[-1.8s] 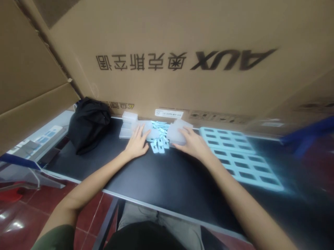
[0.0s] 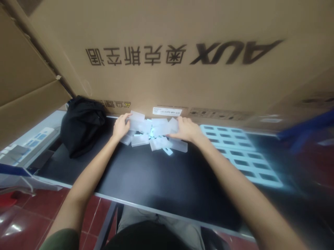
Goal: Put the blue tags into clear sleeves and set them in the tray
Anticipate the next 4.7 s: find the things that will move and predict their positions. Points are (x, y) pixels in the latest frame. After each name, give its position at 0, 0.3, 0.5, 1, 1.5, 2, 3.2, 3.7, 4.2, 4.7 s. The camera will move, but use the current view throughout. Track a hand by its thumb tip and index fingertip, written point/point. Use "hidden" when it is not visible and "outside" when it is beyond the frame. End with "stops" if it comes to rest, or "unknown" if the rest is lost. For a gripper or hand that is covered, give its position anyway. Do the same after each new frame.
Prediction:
clear plastic sleeve: (178, 145) (178, 145) (178, 145) (178, 145) (178, 145) (186, 151) (185, 154) (183, 156) (186, 152) (170, 161)
clear plastic sleeve: hidden hidden hidden (179, 121) (190, 120) (203, 130) stops
blue slotted cap: hidden hidden hidden hidden hidden hidden (175, 165) (174, 166) (168, 160) (176, 166)
stack of clear sleeves: (172, 127) (173, 127) (170, 128) (177, 126) (184, 129) hidden hidden hidden hidden hidden
left hand: (129, 121)/(132, 114) (135, 123)/(135, 113) (140, 125)/(140, 114) (162, 153)/(166, 142) (162, 150)/(164, 142) (169, 159)/(168, 157) (176, 169)/(173, 163) (175, 169)/(173, 163) (173, 165)/(170, 153) (174, 172)/(173, 167)
right hand: (166, 135)/(176, 120) (170, 133)/(175, 118) (169, 133)/(172, 119) (177, 130)/(180, 114) (190, 126)/(195, 116) (184, 159)/(185, 151) (190, 164)/(180, 155) (187, 167)/(178, 156) (194, 157)/(185, 157) (167, 141)/(165, 142)

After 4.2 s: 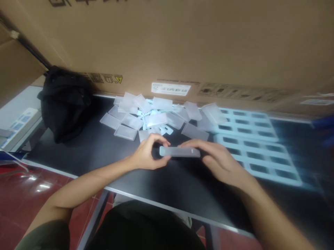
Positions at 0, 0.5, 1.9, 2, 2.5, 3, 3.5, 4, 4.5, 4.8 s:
clear plastic sleeve: (183, 152) (163, 158) (168, 155) (168, 155) (240, 108) (231, 107) (229, 108) (232, 108) stops
clear plastic sleeve: (195, 132) (195, 132) (195, 132) (195, 132) (195, 132) (195, 132) (195, 132) (199, 136) (192, 154) (182, 176)
blue slotted cap: (162, 151) (170, 158) (168, 153) (169, 153) (252, 101) (237, 100) (234, 102) (237, 102) stops
thin blue stick tag: hidden hidden (167, 152) (169, 152) (265, 98) (247, 96) stops
left hand: (167, 157)/(164, 143) (167, 165)/(167, 159) (166, 161)/(166, 145) (168, 162)/(164, 146) (169, 160)/(170, 155) (168, 158)/(170, 156) (168, 159)/(171, 159) (184, 150)/(188, 136) (184, 161)/(183, 153) (179, 178)/(182, 158)
right hand: (194, 151)/(182, 148) (164, 127)/(162, 127) (171, 156)/(166, 152) (174, 156)/(165, 151) (253, 109)/(252, 101) (235, 106)/(236, 100) (235, 105)/(230, 102) (227, 112)/(232, 105) (208, 121)/(210, 114) (178, 135)/(174, 133)

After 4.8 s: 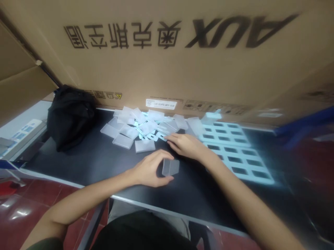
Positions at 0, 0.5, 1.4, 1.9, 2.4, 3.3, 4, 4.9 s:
clear plastic sleeve: (170, 167) (157, 165) (153, 160) (151, 166) (152, 168) (157, 159) (163, 159) (232, 121)
clear plastic sleeve: hidden hidden (166, 129) (165, 129) (166, 144) stops
blue slotted cap: (162, 138) (168, 143) (160, 161) (157, 167) (158, 168) (163, 159) (167, 157) (236, 118)
thin blue stick tag: hidden hidden hidden hidden (162, 126) (181, 140) (169, 155) (245, 117)
left hand: (172, 179)/(174, 161) (168, 184)/(166, 155) (165, 182)/(159, 143) (163, 182)/(165, 162) (163, 178)/(165, 162) (167, 173)/(163, 146) (162, 167)/(163, 150) (163, 167)/(168, 162)
right hand: (170, 142)/(167, 141) (174, 147)/(171, 143) (162, 163)/(163, 150) (169, 134)/(166, 131) (164, 128)/(166, 129) (168, 148)/(171, 152) (165, 163)/(161, 155) (237, 120)/(233, 116)

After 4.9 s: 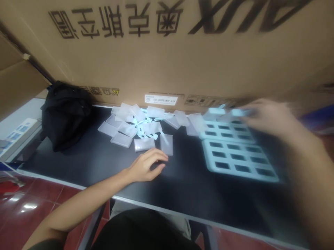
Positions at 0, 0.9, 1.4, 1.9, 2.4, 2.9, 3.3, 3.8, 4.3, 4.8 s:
clear plastic sleeve: (167, 144) (167, 145) (165, 158) (168, 162) (173, 178) (169, 181) (167, 172) (163, 161) (161, 167) (160, 167)
blue slotted cap: hidden hidden hidden hidden hidden (155, 138) (163, 137) (175, 162) (168, 168) (166, 167)
thin blue stick tag: (249, 112) (245, 109) (241, 108) stops
thin blue stick tag: (165, 138) (165, 138) (163, 135) (174, 134) hidden hidden hidden (184, 142) stops
left hand: (163, 167)/(168, 162) (163, 162)/(166, 151) (168, 170)/(161, 160) (166, 168)/(170, 149) (167, 181)/(181, 167) (167, 184)/(180, 169) (177, 188)/(176, 158) (174, 178)/(170, 144) (172, 186)/(172, 153) (168, 176)/(171, 159)

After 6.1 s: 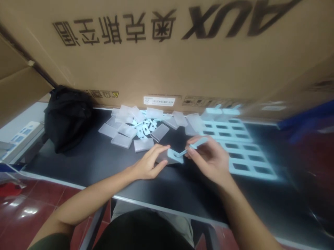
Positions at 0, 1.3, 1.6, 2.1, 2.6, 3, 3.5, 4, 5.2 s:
clear plastic sleeve: (168, 158) (246, 119) stops
clear plastic sleeve: (196, 123) (196, 123) (196, 123) (196, 123) (196, 123) (195, 122) (207, 124) (201, 129) (175, 143)
blue slotted cap: (175, 156) (250, 113) stops
blue slotted cap: hidden hidden hidden hidden hidden hidden hidden (155, 125) (160, 137)
thin blue stick tag: (193, 146) (262, 111) (257, 108) hidden hidden hidden hidden hidden hidden
left hand: (166, 163)/(171, 146) (169, 168)/(171, 163) (168, 167)/(171, 165) (169, 167)/(170, 167) (169, 169)/(169, 169) (165, 160)/(165, 158) (152, 130)/(151, 129) (153, 130)/(151, 129) (159, 144)/(165, 134)
right hand: (187, 147)/(187, 145) (254, 117)/(248, 113) (250, 115)/(244, 112) unknown

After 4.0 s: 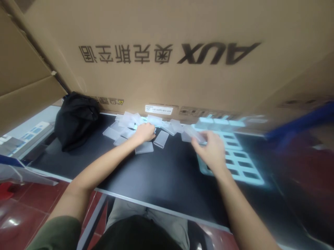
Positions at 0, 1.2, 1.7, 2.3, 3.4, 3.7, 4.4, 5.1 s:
clear plastic sleeve: (195, 134) (172, 145) (173, 143) (169, 149) (162, 171) (162, 165) (166, 155) (204, 131)
blue slotted cap: (156, 131) (159, 140) (161, 140) (160, 143) (173, 176) (173, 168) (170, 155) (211, 128)
thin blue stick tag: hidden hidden hidden hidden (147, 127) (157, 124) (173, 152) (220, 130)
left hand: (153, 134)/(151, 134) (158, 146)/(164, 137) (161, 148)/(162, 138) (164, 159)/(164, 142) (169, 184)/(174, 169) (168, 173)/(172, 163) (167, 164)/(165, 151) (165, 159)/(165, 152)
right hand: (193, 138)/(197, 136) (175, 151)/(177, 142) (176, 150)/(178, 140) (167, 160)/(169, 147) (147, 131)/(149, 125) (157, 128)/(156, 126) (173, 156)/(172, 154) (211, 132)/(207, 127)

